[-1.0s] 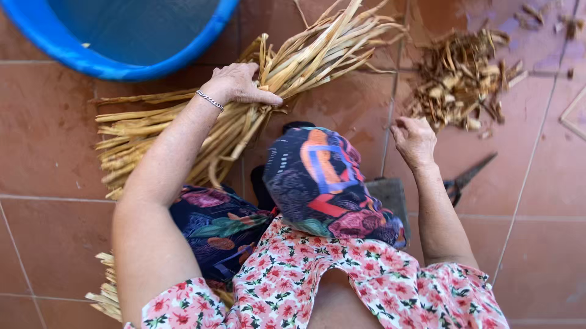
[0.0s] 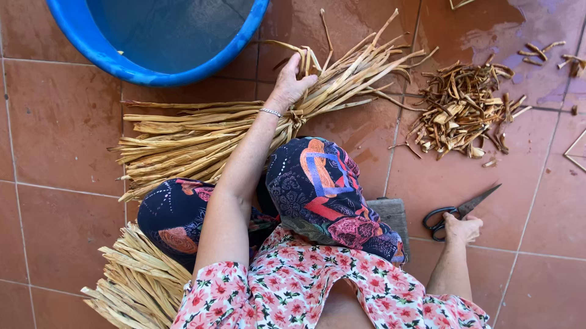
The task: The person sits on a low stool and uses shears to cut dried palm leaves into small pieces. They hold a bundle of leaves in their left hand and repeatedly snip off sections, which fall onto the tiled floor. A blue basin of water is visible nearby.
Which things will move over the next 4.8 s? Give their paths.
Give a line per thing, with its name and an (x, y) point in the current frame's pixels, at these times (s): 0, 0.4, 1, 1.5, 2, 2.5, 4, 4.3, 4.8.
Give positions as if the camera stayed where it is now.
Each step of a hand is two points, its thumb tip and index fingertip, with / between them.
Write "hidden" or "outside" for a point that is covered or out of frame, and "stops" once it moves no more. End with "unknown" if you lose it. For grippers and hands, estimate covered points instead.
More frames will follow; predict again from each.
black metal shears: (457, 211) (465, 210) (387, 134) (398, 96) (392, 101) (391, 112) (358, 113) (347, 121) (337, 119)
left hand: (317, 78)/(312, 53) (323, 64)/(322, 43) (320, 46)/(320, 25) (330, 68)/(336, 43) (328, 85)/(347, 68) (319, 70)/(275, 31) (311, 83)/(311, 81) stops
right hand: (442, 210)/(472, 215) (458, 204)/(479, 211) (395, 149)/(375, 130) (393, 108)/(379, 101) (385, 117)/(387, 95) (387, 119)/(379, 116) (350, 129)/(356, 115) (343, 144)/(354, 122) (331, 134)/(338, 129)

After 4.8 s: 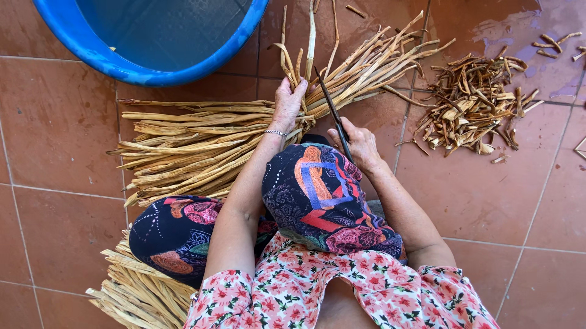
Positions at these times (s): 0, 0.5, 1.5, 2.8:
black metal shears: (336, 119) (336, 113) (361, 123) (351, 121)
left hand: (305, 79)/(305, 76) (307, 82)/(307, 80) (316, 87)/(315, 80) (316, 92)/(317, 87)
right hand: (331, 131)/(338, 126) (334, 117)/(333, 121) (357, 140)/(365, 120) (346, 128)/(344, 127)

